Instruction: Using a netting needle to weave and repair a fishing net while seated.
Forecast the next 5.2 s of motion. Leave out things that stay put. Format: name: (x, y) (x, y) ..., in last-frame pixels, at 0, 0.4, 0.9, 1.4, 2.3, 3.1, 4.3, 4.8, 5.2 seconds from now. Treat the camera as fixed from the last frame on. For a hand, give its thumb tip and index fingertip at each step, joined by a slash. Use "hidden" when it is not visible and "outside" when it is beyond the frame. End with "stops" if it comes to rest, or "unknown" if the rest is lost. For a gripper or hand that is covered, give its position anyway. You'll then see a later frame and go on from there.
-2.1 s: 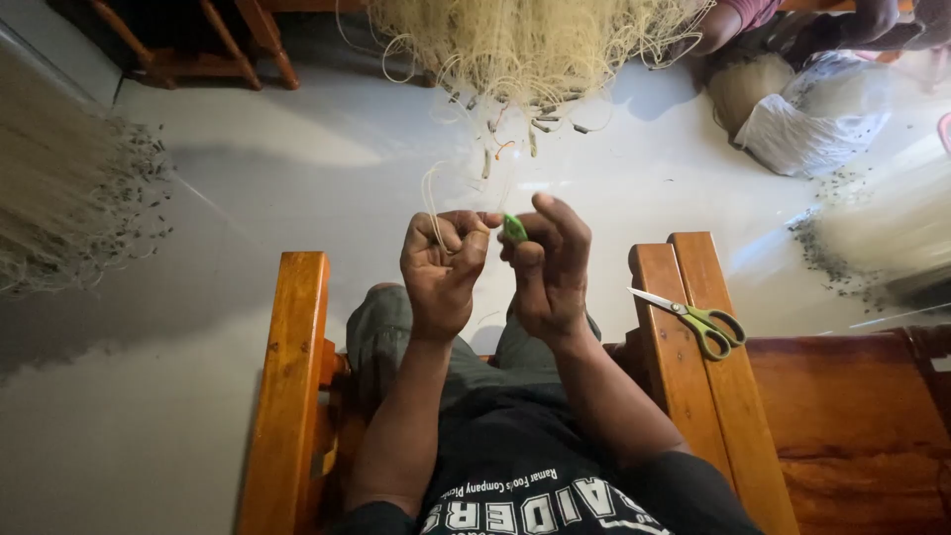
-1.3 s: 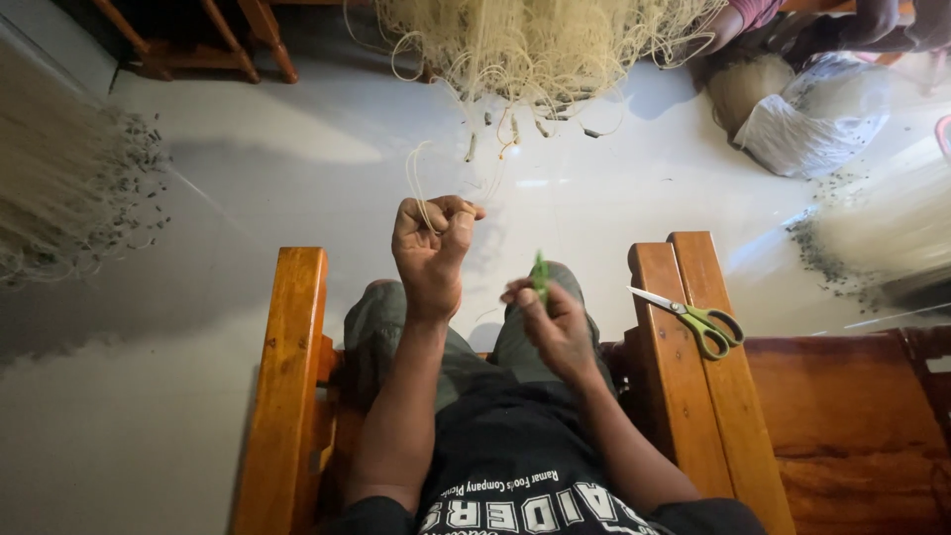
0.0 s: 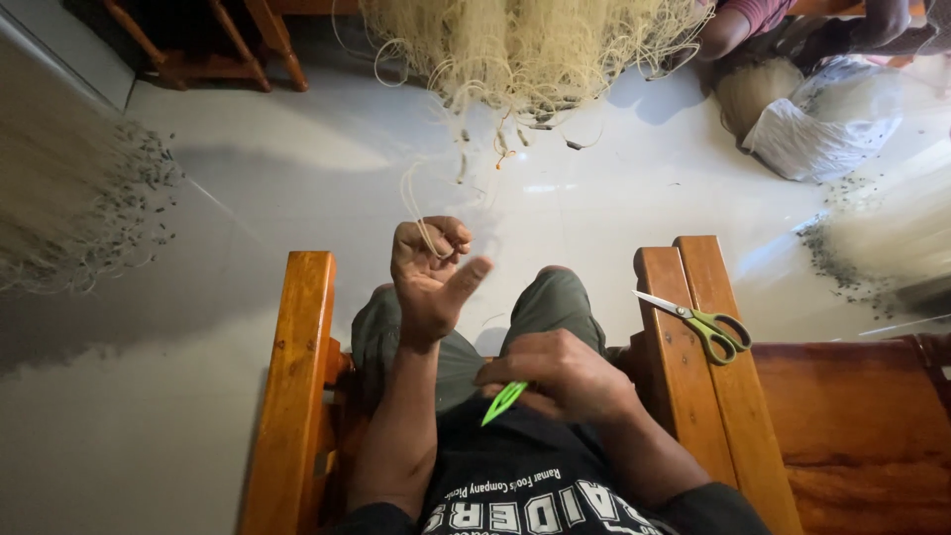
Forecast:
green netting needle: (514, 392) (535, 227) (482, 213) (486, 271) (515, 308) (583, 348) (464, 236) (718, 284) (541, 280)
pale yellow fishing net: (529, 56) (529, 51) (535, 49) (541, 52) (529, 57) (532, 47) (543, 41) (534, 47) (534, 49)
left hand: (488, 262)/(441, 252) (416, 216)/(405, 232) (431, 221)/(426, 234) (448, 212)/(437, 228) (461, 220)/(424, 238) (467, 243)/(428, 246) (444, 232)/(443, 241) (408, 207)/(412, 221) (424, 208)/(408, 227)
right hand: (495, 396)/(476, 384) (544, 233)/(516, 185) (472, 229)/(488, 187) (459, 267)/(462, 267) (497, 322)/(502, 343) (550, 361)/(548, 365) (462, 259)/(474, 217) (599, 281)/(609, 258) (525, 298)/(520, 281)

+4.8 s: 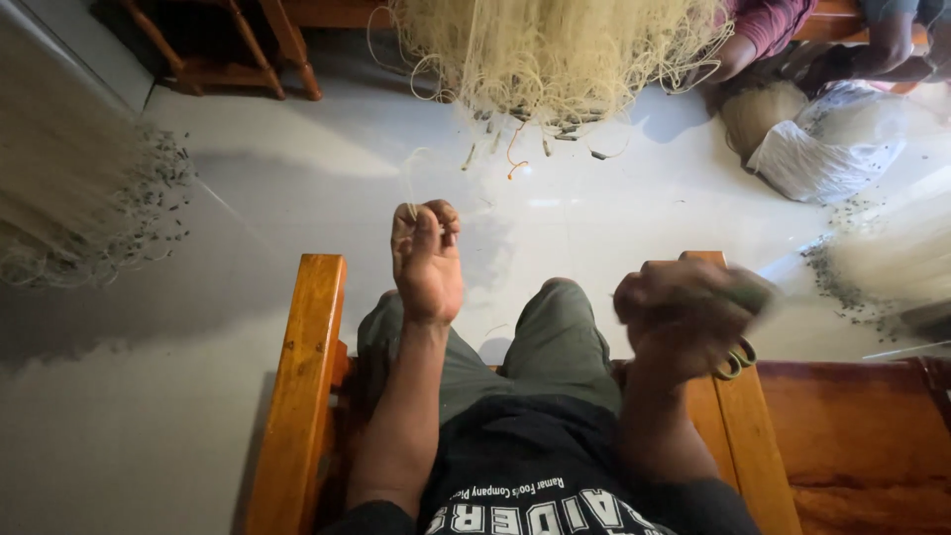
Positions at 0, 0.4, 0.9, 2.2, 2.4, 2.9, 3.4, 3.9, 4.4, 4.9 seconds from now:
green netting needle: (728, 294) (551, 288) (577, 365) (561, 285) (568, 255) (633, 341) (615, 418) (611, 346) (551, 269) (615, 428)
pale yellow fishing net: (553, 62) (553, 65) (557, 54) (576, 53) (569, 54) (564, 62) stops
left hand: (425, 212)/(428, 226) (440, 214)/(424, 231) (526, 212)/(487, 234) (546, 273)/(503, 251) (561, 294)/(525, 255) (576, 303)/(550, 257) (540, 258)/(509, 242) (521, 250)/(487, 238) (532, 263)/(498, 247) (488, 237)/(479, 233)
right hand: (610, 289)/(621, 267) (535, 305)/(530, 288) (537, 349)/(520, 345) (575, 289)/(554, 293) (576, 262)/(577, 247) (607, 321)/(601, 315) (632, 431)/(604, 423) (624, 358)/(586, 340) (558, 282)/(541, 267) (589, 444)/(626, 440)

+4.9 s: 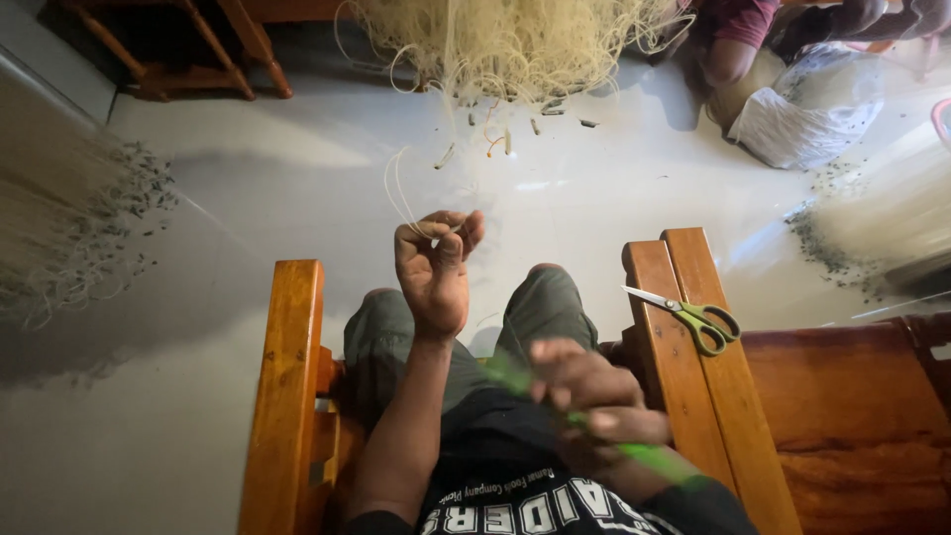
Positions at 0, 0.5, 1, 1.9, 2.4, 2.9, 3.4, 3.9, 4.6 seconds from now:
green netting needle: (587, 424) (521, 333) (526, 340) (563, 335) (556, 340) (526, 243) (533, 186) (465, 238) (502, 285)
left hand: (453, 236)/(444, 232) (438, 233)/(430, 231) (432, 235)/(426, 228) (445, 244)/(443, 239) (477, 243)/(472, 238) (438, 239)/(430, 218) (445, 250)/(436, 230) (473, 239)/(461, 217) (444, 223)/(430, 211)
right hand: (563, 441)/(598, 435) (492, 353)/(477, 329) (507, 347)/(490, 337) (538, 346)/(530, 349) (510, 336)/(490, 334) (539, 285)/(504, 217) (485, 206)/(499, 196) (456, 250)/(449, 232) (479, 296)/(464, 288)

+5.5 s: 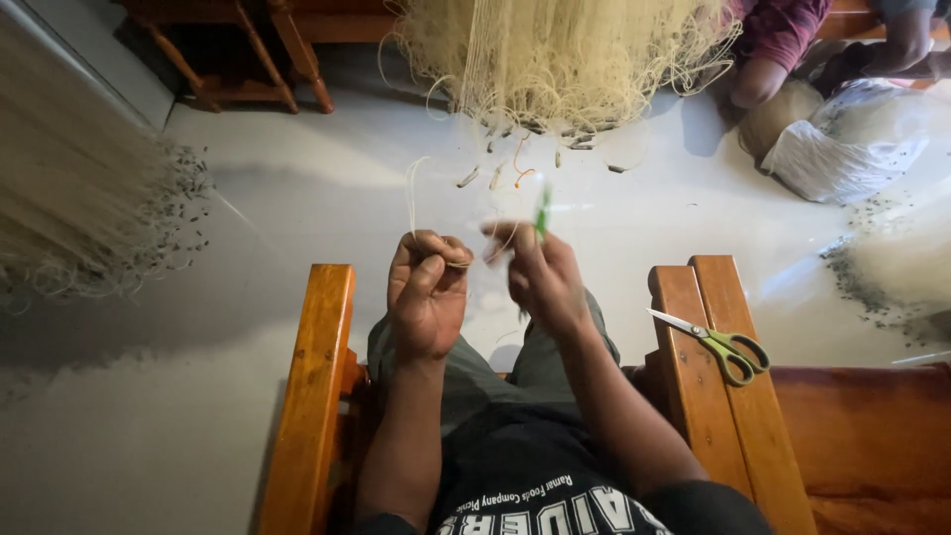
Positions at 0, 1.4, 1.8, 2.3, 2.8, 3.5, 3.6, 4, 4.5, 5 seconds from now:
green netting needle: (539, 230) (508, 235) (508, 221) (784, 358) (703, 431) (489, 269) (488, 265) (510, 292) (537, 289) (478, 360)
pale yellow fishing net: (562, 62) (557, 50) (556, 51) (564, 44) (564, 53) (549, 52) (547, 51) (552, 51) (551, 45) (561, 52)
left hand: (441, 258)/(436, 249) (434, 262)/(421, 256) (478, 255)/(465, 257) (438, 238)/(429, 236) (388, 255)/(355, 254) (409, 275)/(408, 264) (415, 274)/(416, 266) (446, 267)/(424, 263) (427, 260)/(403, 264) (437, 278)/(410, 277)
right hand: (523, 223)/(489, 242) (504, 234)/(505, 220) (489, 237)/(512, 190) (800, 301)/(803, 353) (706, 436)/(689, 420) (487, 270)/(483, 257) (486, 267)/(484, 257) (500, 298)/(503, 271) (518, 309)/(514, 274) (463, 360)/(444, 342)

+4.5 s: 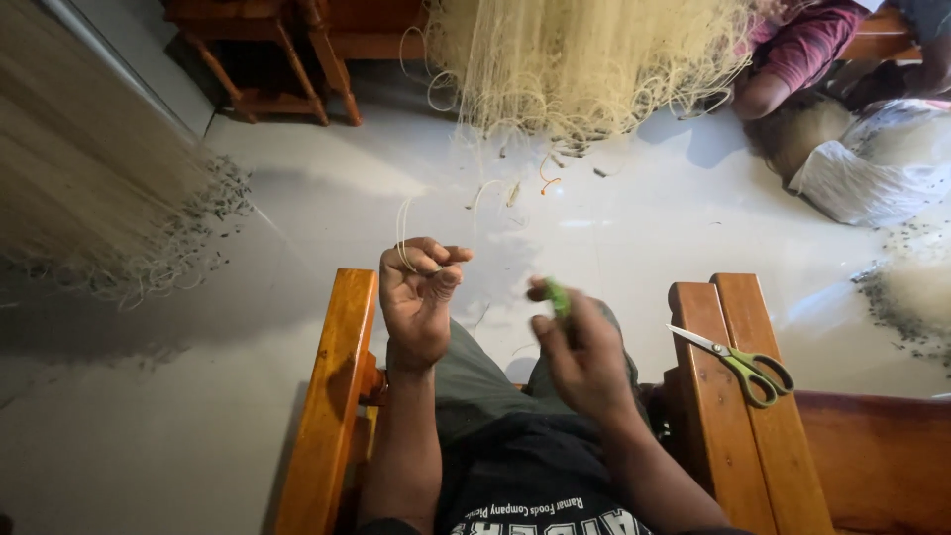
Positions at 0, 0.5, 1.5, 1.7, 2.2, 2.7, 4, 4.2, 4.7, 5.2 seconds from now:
green netting needle: (559, 302) (498, 369) (488, 388) (453, 398) (384, 402) (470, 376) (510, 263) (645, 362) (562, 310) (567, 324)
left hand: (453, 269)/(429, 273) (461, 288)/(436, 285) (426, 295)/(409, 295) (398, 282)/(363, 287) (310, 251)/(270, 284) (393, 251)/(359, 265) (499, 247)/(476, 267) (494, 240)/(474, 261) (479, 244)/(452, 260) (496, 238)/(458, 264)
right hand: (539, 321)/(536, 286) (483, 369)/(466, 350) (481, 384)/(455, 368) (449, 387)/(425, 370) (405, 393)/(365, 369) (441, 363)/(423, 346) (503, 281)/(500, 273) (574, 346)/(598, 333) (538, 322)/(531, 313) (530, 318)/(514, 316)

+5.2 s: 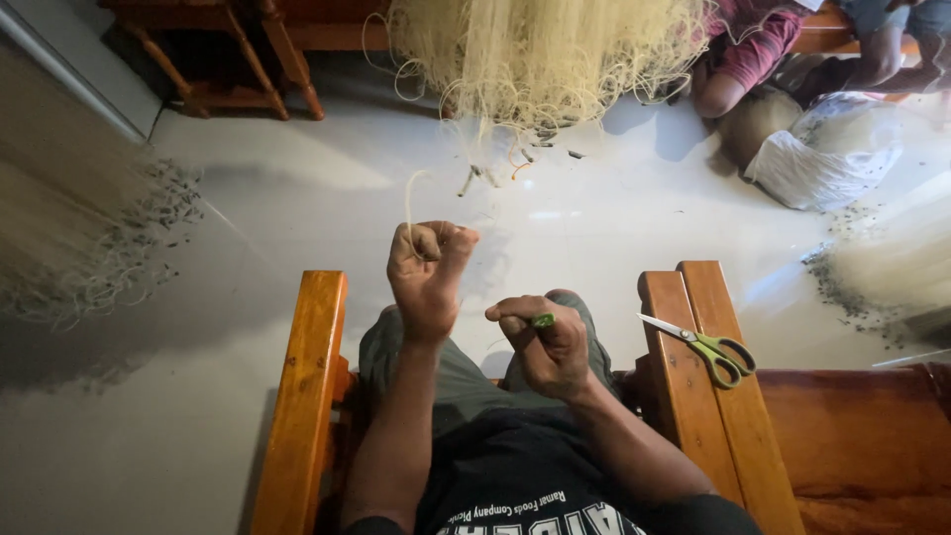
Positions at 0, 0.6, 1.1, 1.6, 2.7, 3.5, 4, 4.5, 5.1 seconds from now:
green netting needle: (542, 321) (567, 218) (561, 207) (494, 265) (558, 305) (670, 326) (443, 322) (363, 268) (323, 265)
left hand: (468, 237)/(430, 264) (444, 227)/(438, 256) (443, 238)/(438, 264) (480, 251)/(466, 273) (500, 243)/(460, 281) (422, 272)/(378, 267) (464, 295)/(443, 255) (397, 245)/(387, 247) (361, 240)/(352, 243)
right hand: (506, 317)/(489, 315) (523, 236)/(519, 226) (510, 226)/(510, 219) (484, 279)/(488, 272) (518, 295)/(503, 292) (680, 332)/(682, 290) (445, 318)/(433, 307) (653, 310)/(653, 288) (716, 372)/(729, 340)

